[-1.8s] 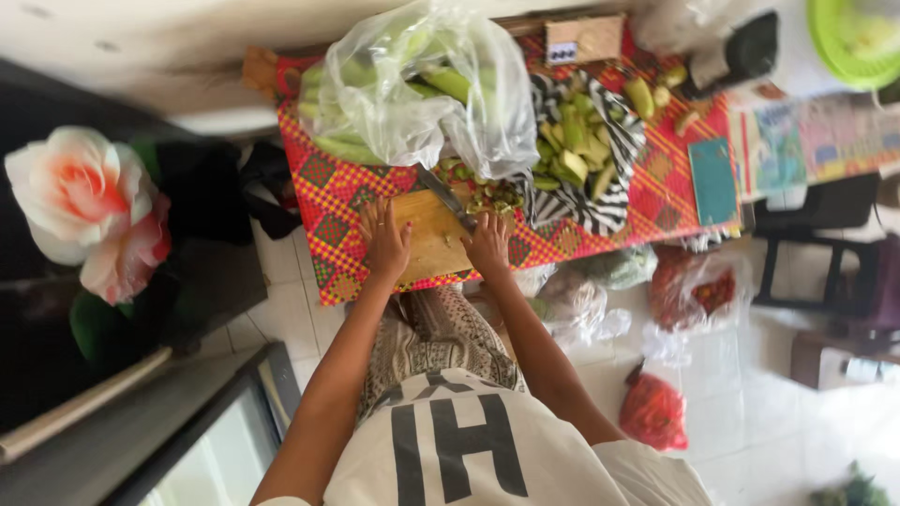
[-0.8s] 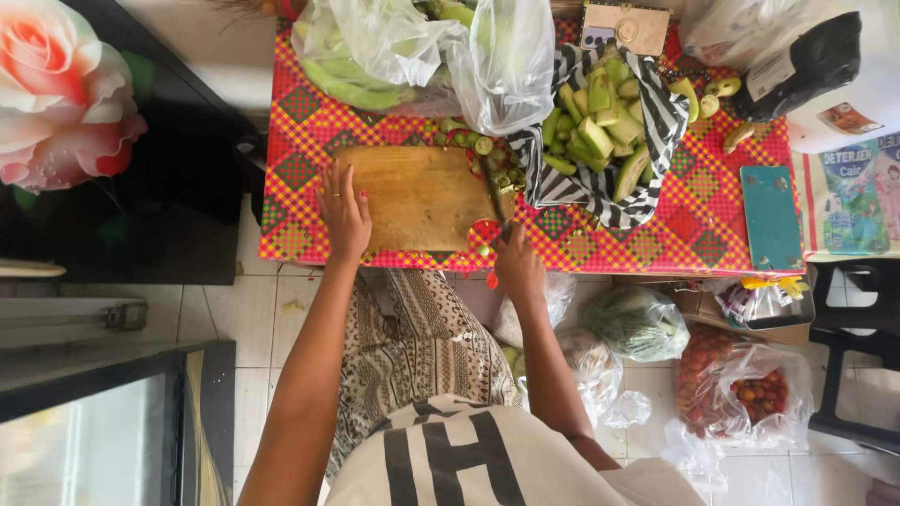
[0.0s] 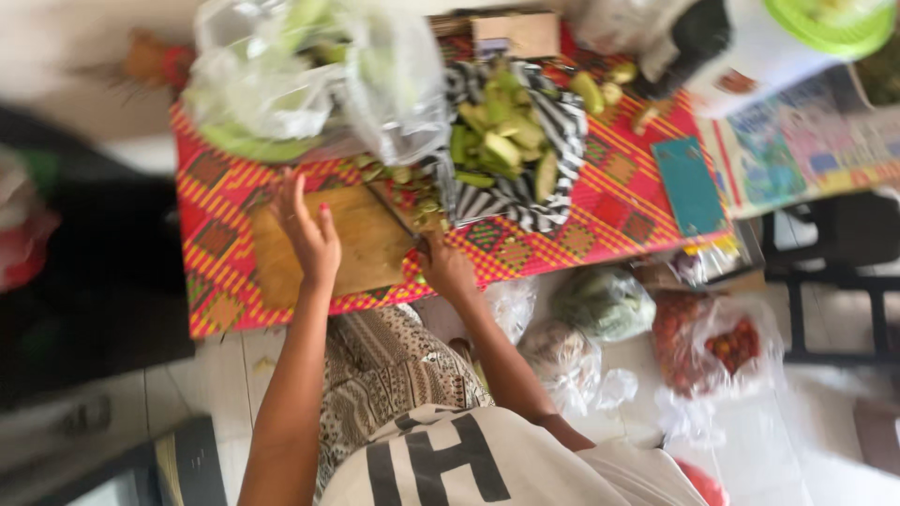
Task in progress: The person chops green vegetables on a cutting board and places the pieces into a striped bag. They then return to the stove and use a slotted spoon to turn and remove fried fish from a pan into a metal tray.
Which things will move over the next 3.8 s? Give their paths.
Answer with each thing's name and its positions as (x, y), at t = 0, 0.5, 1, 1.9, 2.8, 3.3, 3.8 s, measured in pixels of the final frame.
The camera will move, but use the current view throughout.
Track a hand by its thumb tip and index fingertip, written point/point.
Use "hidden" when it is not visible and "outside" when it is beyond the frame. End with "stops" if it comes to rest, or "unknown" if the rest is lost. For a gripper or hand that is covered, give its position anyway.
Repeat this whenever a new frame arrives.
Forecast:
kitchen knife with dark blade: (401, 218) (433, 213) (432, 212) (430, 210) (437, 220) (447, 226) (434, 231)
long green eggplant: hidden hidden hidden hidden (320, 85) (261, 74) (173, 203)
clear plastic bag of green eggplants: (312, 77) (312, 77) (312, 77) (321, 84) (322, 84) (331, 125) (331, 125)
left hand: (324, 205)/(297, 176) (351, 207)/(327, 179) (363, 228)/(332, 197) (340, 150)/(338, 140) (321, 86)/(322, 79) (250, 43)/(261, 37) (100, 164)/(118, 154)
right hand: (421, 253)/(429, 236) (433, 255)/(447, 240) (432, 231)/(434, 210) (454, 241)/(461, 228) (460, 245)/(471, 230) (465, 248)/(473, 233) (448, 262)/(452, 257)

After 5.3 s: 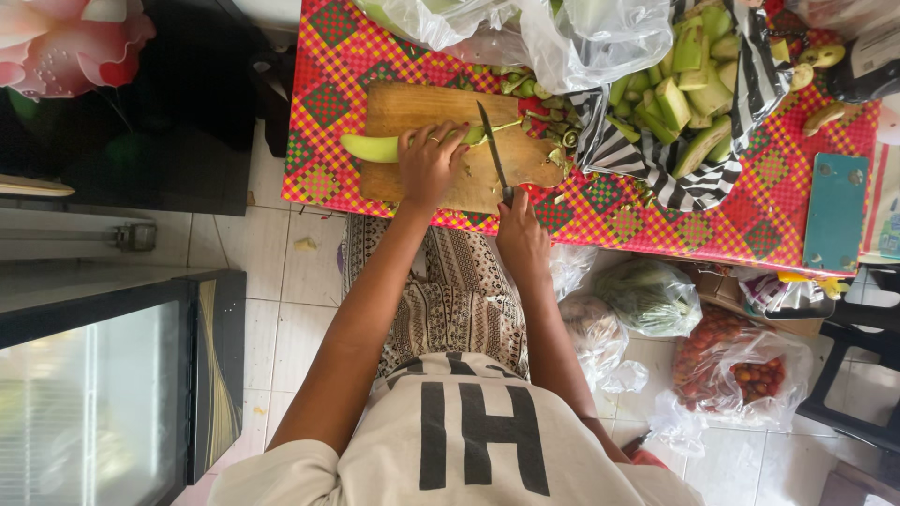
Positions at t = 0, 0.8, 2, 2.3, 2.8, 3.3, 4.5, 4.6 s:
kitchen knife with dark blade: (498, 162) (478, 116) (503, 151) (492, 154) (497, 164) (491, 152) (466, 122) (465, 124)
long green eggplant: (415, 145) (412, 138) (412, 138) (410, 143) (410, 143) (437, 133) stops
left hand: (467, 147)/(465, 124) (465, 142)/(468, 122) (457, 155)/(459, 129) (450, 155)/(455, 127) (432, 161)/(432, 124) (445, 147)/(448, 120) (450, 138)/(446, 111) (446, 135)/(444, 106)
right hand: (500, 205)/(516, 193) (476, 153)/(498, 144) (502, 192)/(520, 183) (499, 198)/(514, 187) (507, 202)/(517, 195) (502, 198)/(513, 188) (463, 159)/(487, 149) (463, 162)/(484, 155)

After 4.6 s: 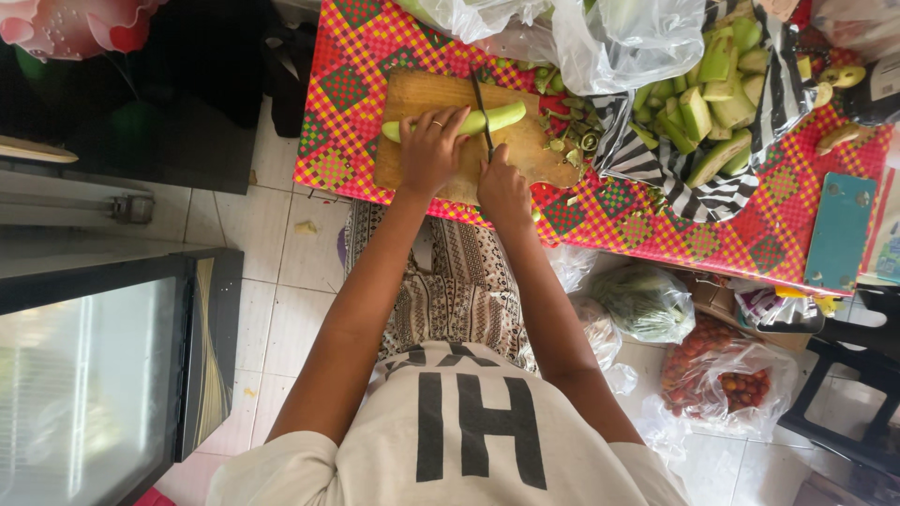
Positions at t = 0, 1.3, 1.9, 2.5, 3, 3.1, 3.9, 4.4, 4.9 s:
kitchen knife with dark blade: (485, 124) (481, 157) (468, 140) (451, 112) (460, 143) stops
long green eggplant: (456, 125) (452, 126) (458, 121) (456, 114) (428, 115) (429, 118) (421, 123) (431, 130) (419, 122)
left hand: (467, 133)/(467, 104) (447, 148)/(426, 109) (451, 133)/(440, 113) (448, 128)/(439, 101) (440, 119)/(425, 96) (445, 125)/(423, 98) (433, 133)/(396, 95) (438, 142)/(429, 114) (431, 126)/(409, 108)
right hand: (480, 162)/(502, 157) (495, 193)/(509, 194) (472, 181)/(494, 174) (449, 140)/(470, 132) (461, 176)/(481, 166) (468, 179)/(485, 173) (478, 183)/(491, 186) (476, 170)/(489, 172) (472, 176)/(485, 174)

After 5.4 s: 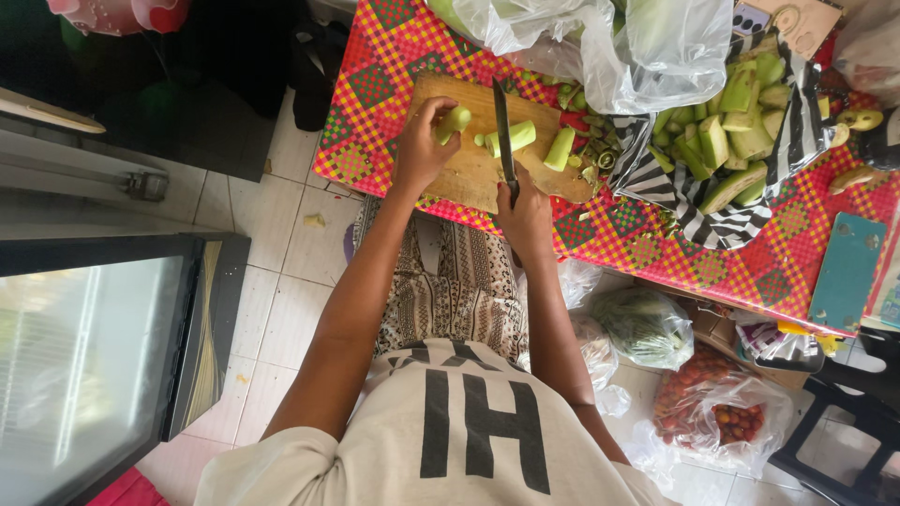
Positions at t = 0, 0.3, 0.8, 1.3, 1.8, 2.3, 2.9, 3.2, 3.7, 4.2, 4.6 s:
kitchen knife with dark blade: (505, 141) (482, 137) (452, 146) (482, 135) (491, 138) (484, 145) (474, 154) stops
left hand: (460, 132)/(455, 101) (453, 144)/(450, 113) (459, 136)/(449, 103) (457, 120)/(448, 94) (453, 145)/(456, 124) (462, 143)/(461, 125) (464, 144)/(462, 122) (466, 144)/(463, 129) (467, 143)/(461, 133) (459, 144)/(459, 130) (459, 147)/(462, 123)
right hand: (501, 184)/(511, 158) (486, 179)/(501, 137) (469, 183)/(483, 157) (484, 173)/(497, 140) (490, 177)/(501, 149) (486, 179)/(497, 150) (477, 189)/(485, 144) (482, 190)/(487, 144) (484, 188)/(491, 147) (474, 188)/(486, 146) (472, 187)/(486, 149)

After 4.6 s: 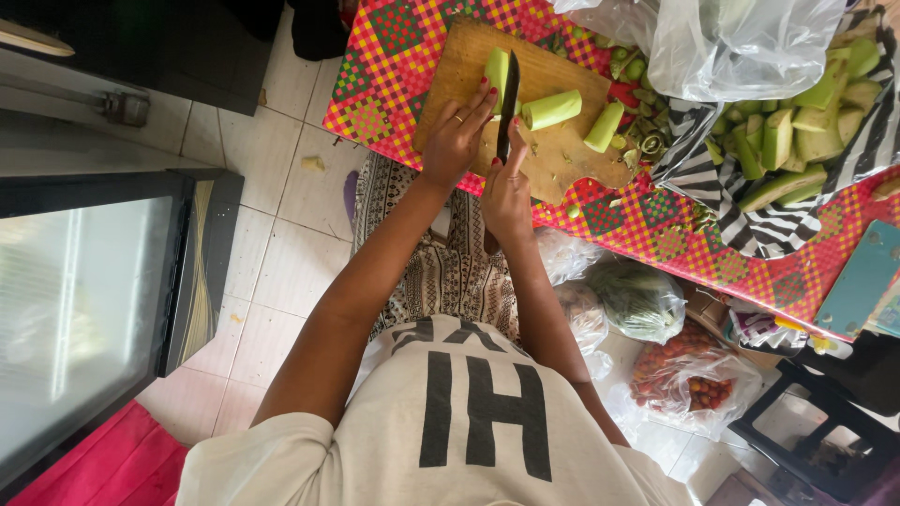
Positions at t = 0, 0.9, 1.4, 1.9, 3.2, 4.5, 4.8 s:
kitchen knife with dark blade: (508, 115) (502, 106) (506, 80) (500, 90) (495, 141) (564, 156) (583, 128)
long green eggplant: (496, 80) (492, 76) (492, 68) (489, 65) (500, 66) (489, 40) (503, 70)
green eggplant half: hidden hidden hidden hidden (472, 63) (469, 91) (469, 91)
left hand: (488, 112)/(496, 84) (477, 114)/(491, 80) (483, 106)/(495, 74) (484, 96)/(493, 66) (462, 87)/(480, 61) (480, 39)/(461, 29) (495, 99)/(490, 58)
right hand: (497, 159)/(519, 118) (498, 154)/(515, 109) (502, 123)/(519, 76) (494, 131)/(513, 85) (498, 188)/(509, 144) (560, 194)/(580, 151) (549, 172)/(561, 133)

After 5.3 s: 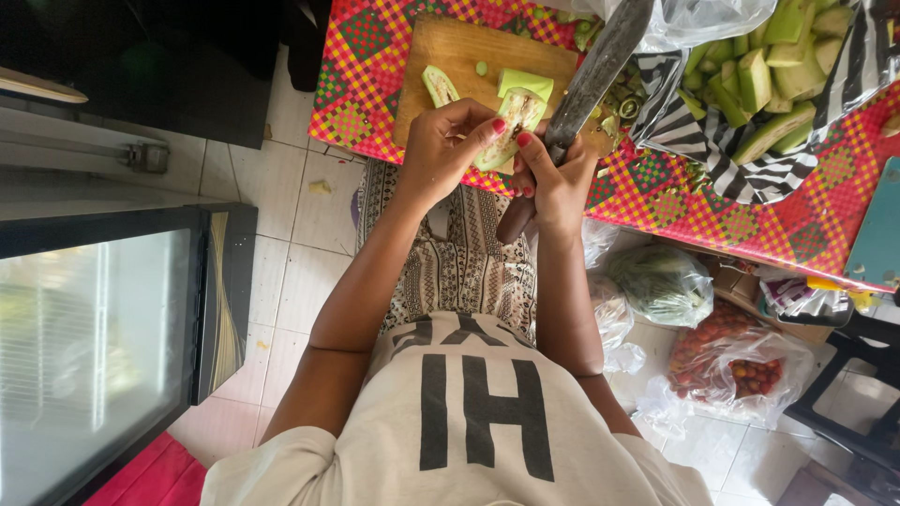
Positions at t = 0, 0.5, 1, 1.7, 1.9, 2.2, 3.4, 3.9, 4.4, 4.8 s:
kitchen knife with dark blade: (591, 84) (609, 99) (601, 138) outside outside outside (539, 102) (504, 99) (501, 91) (494, 89)
long green eggplant: (512, 126) (543, 139) (551, 160) (850, 185) (861, 106) stops
cylindrical green eggplant piece: (526, 84) (526, 84) (526, 84) (526, 84) (526, 84) (526, 84) (485, 73) (486, 82) stops
green eggplant half: (440, 89) (450, 97) (465, 105) (826, 185) (838, 111) (849, 96) hidden hidden hidden hidden
left hand: (501, 126)/(498, 130) (457, 87)/(444, 76) (473, 113)/(457, 91) (591, 174)/(601, 147) (542, 168)/(546, 151) (500, 126)/(499, 97) (486, 89)/(479, 55) (483, 81)/(481, 69) (489, 86)/(479, 79) (487, 89)/(478, 83)
right hand: (526, 134)/(528, 135) (559, 142)/(561, 147) (557, 165)/(565, 150) (842, 187)/(830, 192) (868, 95)/(861, 108) (880, 101)/(898, 105) (536, 142)/(556, 99) (509, 147)/(520, 106) (514, 157)/(517, 111) (506, 153)/(508, 109)

